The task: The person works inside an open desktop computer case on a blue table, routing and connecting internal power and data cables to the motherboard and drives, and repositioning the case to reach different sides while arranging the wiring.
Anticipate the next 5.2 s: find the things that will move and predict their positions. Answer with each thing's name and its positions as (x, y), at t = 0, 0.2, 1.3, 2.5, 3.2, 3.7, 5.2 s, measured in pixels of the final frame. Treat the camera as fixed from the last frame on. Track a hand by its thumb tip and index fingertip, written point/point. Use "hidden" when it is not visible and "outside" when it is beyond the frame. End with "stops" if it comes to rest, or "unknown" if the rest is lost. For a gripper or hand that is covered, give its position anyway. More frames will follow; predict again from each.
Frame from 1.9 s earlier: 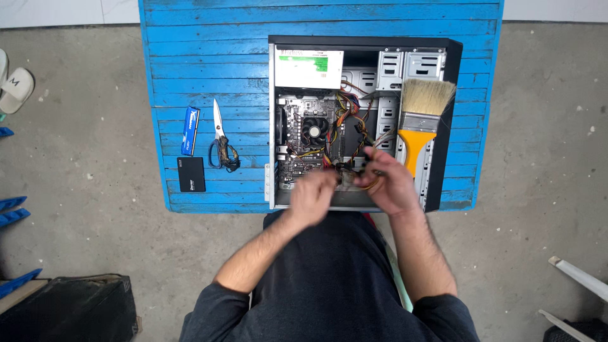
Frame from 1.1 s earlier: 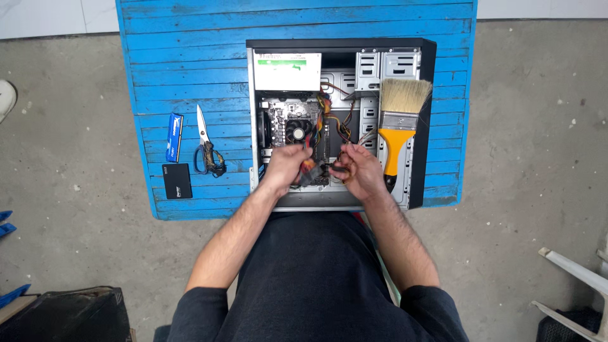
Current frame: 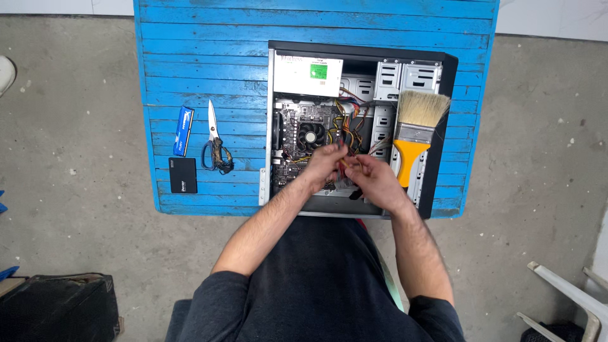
thick multicolored 24-pin power cable: (341, 157) (334, 157) (346, 140) (365, 142) (349, 155) (347, 158) (333, 150)
yellow and black CPU power cable: (333, 136) (333, 136) (333, 136) (327, 126) (311, 133) (320, 132) (314, 157)
drive power cable with SATA and Molex connectors: (356, 147) (360, 149) (394, 49) stops
left hand: (344, 148)/(346, 154) (337, 157)/(341, 155) (347, 153)/(352, 150) (326, 143)/(328, 134) (311, 141)/(307, 123) (317, 134)/(318, 125) (309, 168)/(312, 177)
right hand: (346, 169)/(343, 163) (359, 178)/(373, 150) (341, 175)/(354, 157) (365, 172)/(371, 162) (342, 185)/(353, 165) (342, 187)/(353, 166) (325, 334)/(314, 294)

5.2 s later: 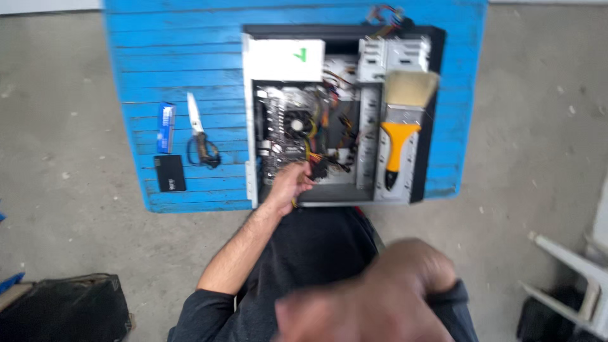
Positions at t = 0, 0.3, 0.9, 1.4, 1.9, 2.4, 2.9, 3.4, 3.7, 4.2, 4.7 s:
thick multicolored 24-pin power cable: (317, 147) (317, 147) (324, 146) (308, 142) (304, 140) (306, 144) (307, 143) (306, 144) (305, 142) (310, 145) (316, 145)
yellow and black CPU power cable: (309, 152) (321, 149) (334, 144) (317, 147) (316, 146) (318, 147) (316, 150) (313, 146) (314, 142) (317, 144) (306, 137)
drive power cable with SATA and Molex connectors: (382, 30) (382, 30) (382, 30) (380, 39) (397, 39) (337, 143) (340, 158) (354, 138) (348, 118) (356, 141) (342, 160)
left hand: (304, 164)/(308, 173) (318, 174)/(327, 178) (329, 149)/(332, 155) (316, 149)/(320, 155) (315, 151)/(318, 157) (316, 151)/(321, 153) (312, 147)/(321, 150) (313, 150)/(316, 152) (312, 151)/(317, 150) (321, 159)/(310, 140) (304, 145)/(308, 150)
right hand: (314, 338)/(301, 299) (313, 158)/(333, 136) (334, 163)/(332, 167) (352, 103)/(353, 89) (358, 87)/(366, 91) (333, 156)/(330, 151) (330, 180)/(336, 182) (376, 152)/(374, 141) (358, 114)/(359, 102) (398, 151)/(371, 141) (351, 147)/(333, 150)

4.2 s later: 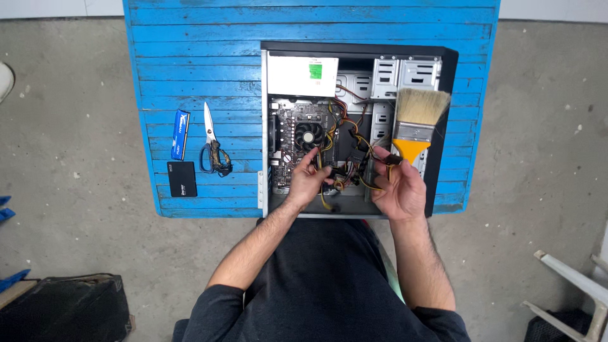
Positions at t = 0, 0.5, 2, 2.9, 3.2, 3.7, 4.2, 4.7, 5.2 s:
thick multicolored 24-pin power cable: (319, 155) (323, 153) (349, 145) (330, 154) (329, 156) (312, 146) (304, 136) (317, 145) (306, 124)
yellow and black CPU power cable: (323, 152) (312, 145) (299, 133) (320, 151) (315, 151) (304, 148) (295, 151) (304, 151) (288, 142)
drive power cable with SATA and Molex connectors: (369, 157) (352, 173) (338, 168) (338, 168) (343, 158) (400, 117) (440, 76) (397, 46) (402, 63)
left hand: (327, 168)/(316, 148) (311, 153)/(314, 157) (302, 157)/(293, 162) (338, 177)/(330, 183) (328, 178)/(319, 176) (311, 168)/(310, 168) (283, 154)/(293, 157) (305, 174)/(311, 171) (281, 137)/(293, 140)
right hand: (406, 165)/(380, 153) (359, 158)/(340, 160) (369, 147)/(353, 149) (332, 163)/(321, 170) (330, 176)/(321, 177) (425, 118)/(436, 125) (480, 66)/(494, 59) (375, 101)/(376, 94) (359, 128)/(367, 126)

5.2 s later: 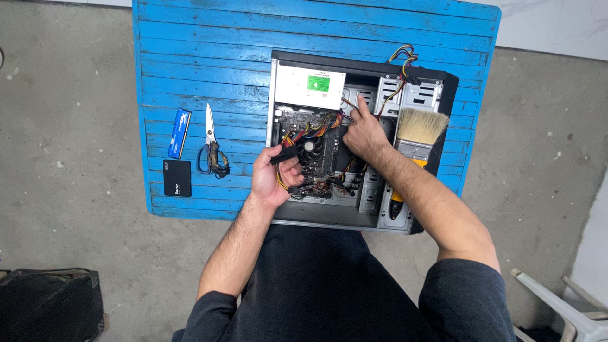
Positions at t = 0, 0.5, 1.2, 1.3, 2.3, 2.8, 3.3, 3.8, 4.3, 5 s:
thick multicolored 24-pin power cable: (304, 136) (312, 162) (325, 165) (324, 167) (327, 172) (326, 174) (313, 161) (301, 160) (319, 171) (324, 170)
yellow and black CPU power cable: (285, 152) (305, 168) (318, 165) (317, 165) (314, 168) (330, 171) (353, 163) (344, 162) (333, 165) (333, 157)
drive power cable with SATA and Molex connectors: (401, 81) (413, 77) (399, 74) stops
left hand: (278, 146)/(290, 150) (303, 190)/(307, 188) (325, 200)/(321, 204) (324, 201)/(322, 203) (305, 202)/(315, 201) (317, 191)/(313, 187) (300, 190)/(306, 180) (285, 182)/(298, 174) (314, 202)/(313, 184) (335, 132)/(329, 124)
right hand: (355, 141)/(363, 139) (373, 98)/(378, 100) (324, 159)/(325, 154) (323, 162)/(319, 160) (327, 172)/(321, 163) (325, 172)/(319, 171) (353, 168)/(345, 164) (348, 146)/(346, 143) (327, 154)/(325, 161) (326, 161)/(325, 166)

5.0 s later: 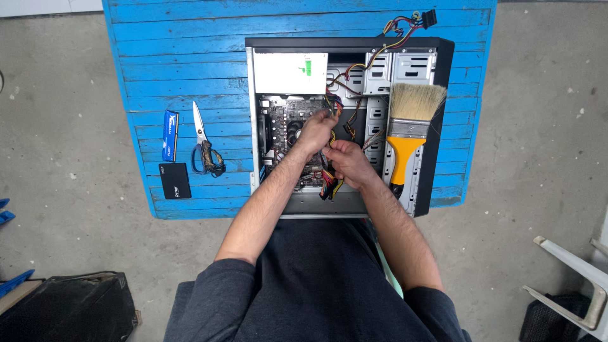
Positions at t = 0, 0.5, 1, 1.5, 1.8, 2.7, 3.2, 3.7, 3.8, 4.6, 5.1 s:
thick multicolored 24-pin power cable: (325, 157) (314, 153) (313, 154) (311, 152) (317, 151) (342, 140) (329, 148) (327, 151) (327, 151) (326, 147) (319, 151)
yellow and black CPU power cable: (333, 143) (339, 138) (343, 120) (337, 130) (330, 129) (310, 129) (324, 141) (328, 145) (329, 149) (321, 156) (333, 153)
left hand: (333, 116)/(326, 109) (321, 117)/(326, 120) (320, 118)/(326, 124) (317, 116)/(327, 120) (323, 116)/(331, 118) (312, 117)/(314, 111) (323, 128)/(328, 125) (323, 128)/(333, 126) (323, 129)/(333, 127) (331, 137)/(329, 126) (335, 146)/(331, 136)
right hand: (325, 147)/(325, 152) (341, 116)/(337, 117) (339, 120)/(340, 118) (335, 126)/(335, 125) (327, 130)/(324, 120) (342, 154)/(345, 139) (321, 166)/(319, 151) (323, 163)/(322, 170) (326, 162)/(322, 168) (325, 162)/(313, 157) (326, 183)/(328, 181)

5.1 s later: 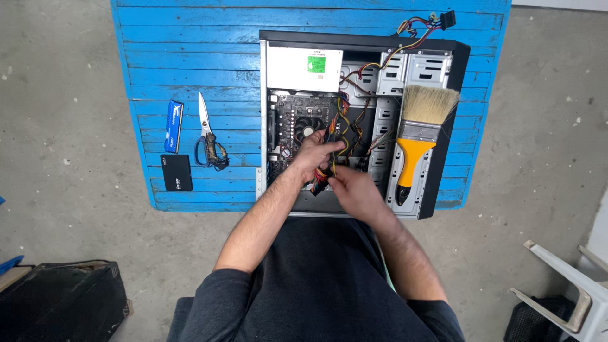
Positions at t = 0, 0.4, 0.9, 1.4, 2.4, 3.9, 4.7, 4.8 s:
thick multicolored 24-pin power cable: (326, 147) (325, 148) (322, 141) (323, 140) (336, 148) (348, 141) (339, 142) (339, 141)
yellow and black CPU power cable: (340, 150) (339, 148) (362, 130) (351, 115) (346, 132) (334, 141) (345, 151) (342, 153)
left hand: (342, 143)/(338, 133) (343, 148)/(338, 134) (326, 140)/(325, 136) (324, 139)/(321, 135) (334, 149)/(345, 150) (330, 144)/(337, 143) (333, 126)/(330, 127) (338, 113)/(341, 113)
right hand: (332, 181)/(334, 178) (341, 130)/(353, 128) (363, 109)/(359, 113) (346, 94)/(352, 99) (342, 120)/(337, 127) (346, 134)/(358, 106) (345, 130)/(340, 135) (343, 132)/(338, 137)

